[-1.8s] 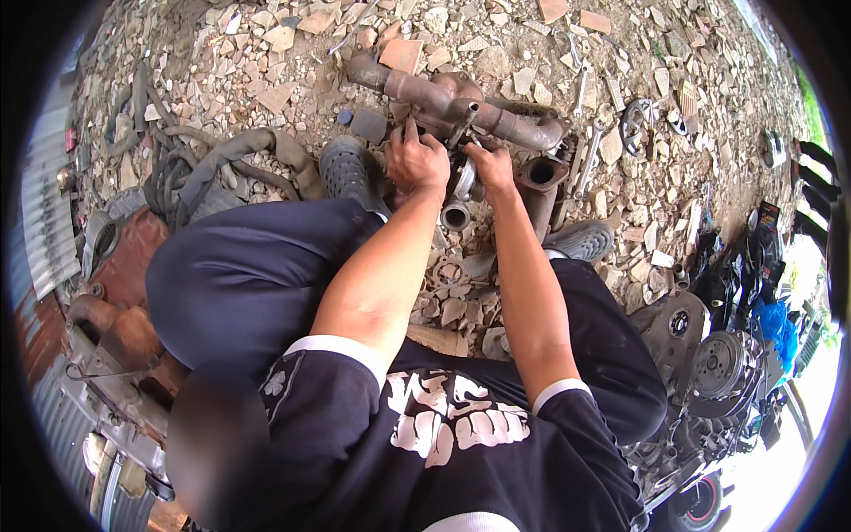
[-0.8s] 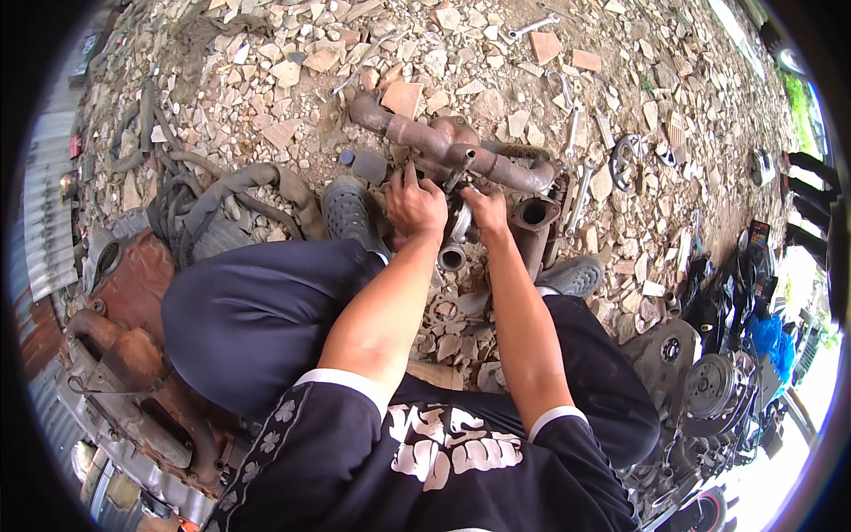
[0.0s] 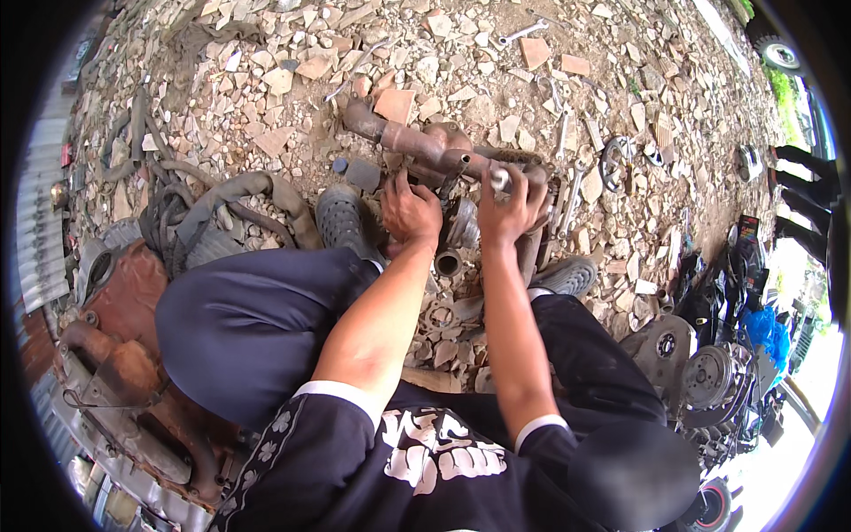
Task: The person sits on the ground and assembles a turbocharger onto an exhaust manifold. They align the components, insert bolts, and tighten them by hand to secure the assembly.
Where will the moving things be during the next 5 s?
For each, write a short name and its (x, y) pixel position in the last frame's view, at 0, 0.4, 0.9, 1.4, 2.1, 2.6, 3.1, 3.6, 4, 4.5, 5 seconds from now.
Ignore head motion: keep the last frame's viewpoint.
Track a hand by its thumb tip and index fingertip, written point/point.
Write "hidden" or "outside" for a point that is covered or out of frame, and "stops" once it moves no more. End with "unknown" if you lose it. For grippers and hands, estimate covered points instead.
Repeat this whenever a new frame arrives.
small silver wrench: (500, 180) (501, 159) (561, 222) (526, 223) (464, 200) (459, 199) (466, 199) (476, 191) (477, 199) (496, 204) (467, 195)
right hand: (491, 173)/(506, 169) (500, 156)/(507, 151) (571, 232)/(577, 239) (544, 240)/(541, 227) (480, 208)/(470, 195) (473, 204)/(465, 195) (482, 208)/(477, 196) (477, 193)/(473, 176) (487, 207)/(485, 199) (509, 213)/(514, 210) (483, 201)/(477, 191)

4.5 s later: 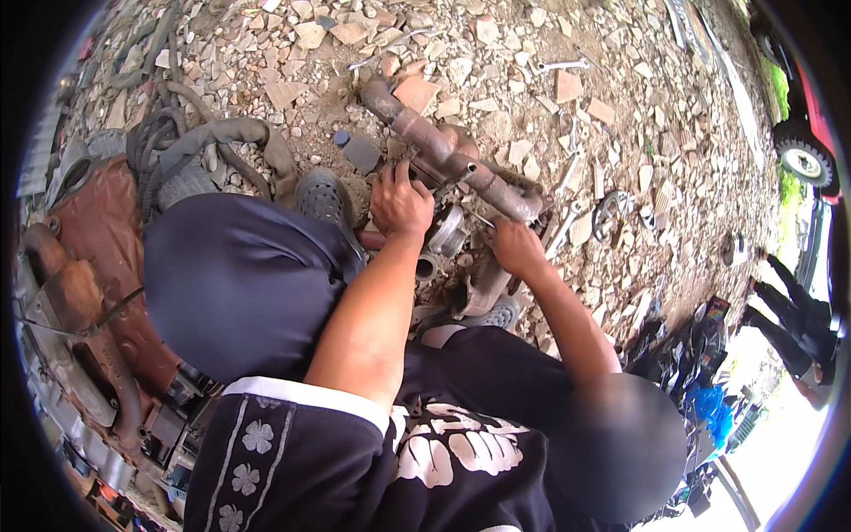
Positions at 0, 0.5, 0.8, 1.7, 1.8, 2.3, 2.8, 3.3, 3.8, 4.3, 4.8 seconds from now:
small silver wrench: (484, 221) (458, 203) (457, 203) (458, 205) (453, 205) (463, 209) (459, 209) (469, 209) (462, 202) (458, 201) (459, 208)
right hand: (494, 233)/(499, 230) (472, 214)/(469, 202) (467, 210)/(469, 198) (477, 232)/(475, 220) (476, 232)/(473, 220) (475, 224)/(484, 220) (481, 232)/(481, 228) (472, 226)/(480, 221) (473, 221)/(467, 202) (465, 216)/(463, 196) (482, 237)/(481, 230)

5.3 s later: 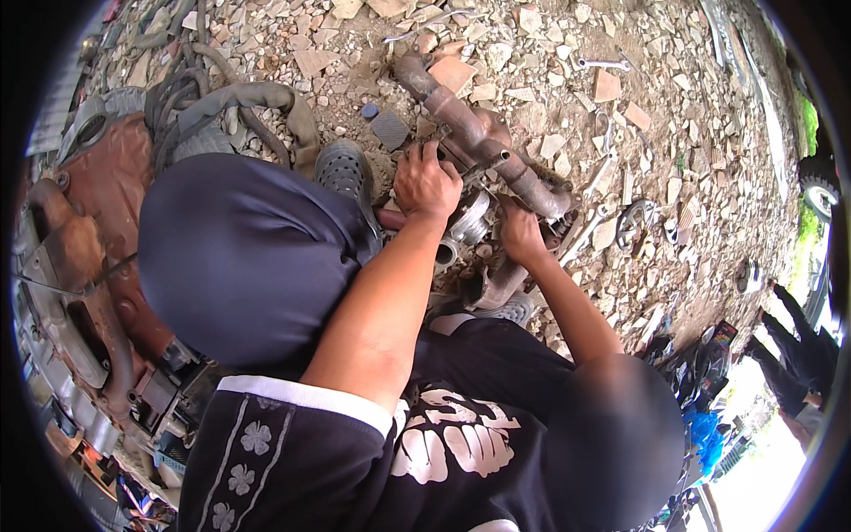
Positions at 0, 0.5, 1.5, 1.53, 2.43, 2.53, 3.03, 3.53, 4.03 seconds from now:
small silver wrench: (495, 194) (489, 185) (490, 193) (490, 193) (480, 191) (478, 188) (479, 187) (482, 189) (477, 182)
right hand: (507, 213)/(501, 195) (491, 199)/(490, 180) (517, 215)/(504, 196) (515, 217)/(502, 195) (490, 196)/(483, 181) (492, 198)/(483, 182) (492, 197)/(483, 179) (487, 191)/(486, 175) (483, 189)/(479, 174)

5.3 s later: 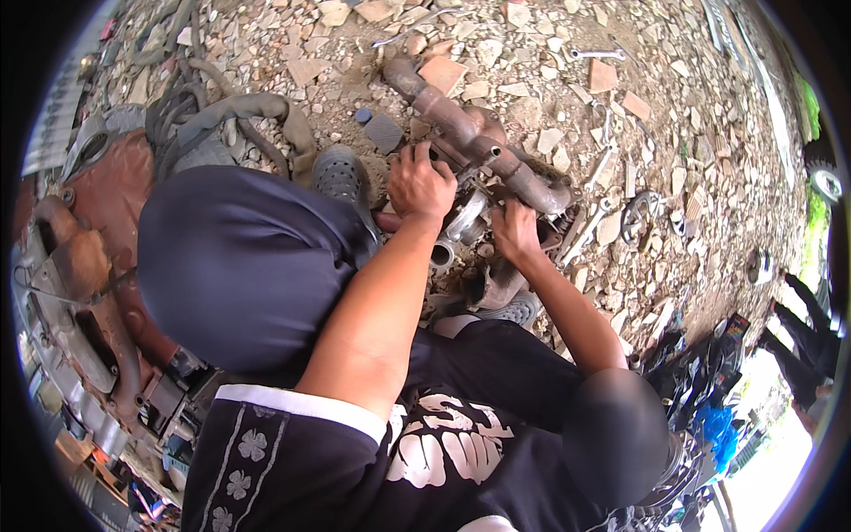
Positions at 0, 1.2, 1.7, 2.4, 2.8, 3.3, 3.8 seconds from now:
right hand: (504, 206)/(498, 181) (504, 208)/(495, 186) (496, 196)/(497, 184) (487, 224)/(494, 219) (515, 219)/(518, 203) (503, 203)/(501, 195) (494, 199)/(501, 185)

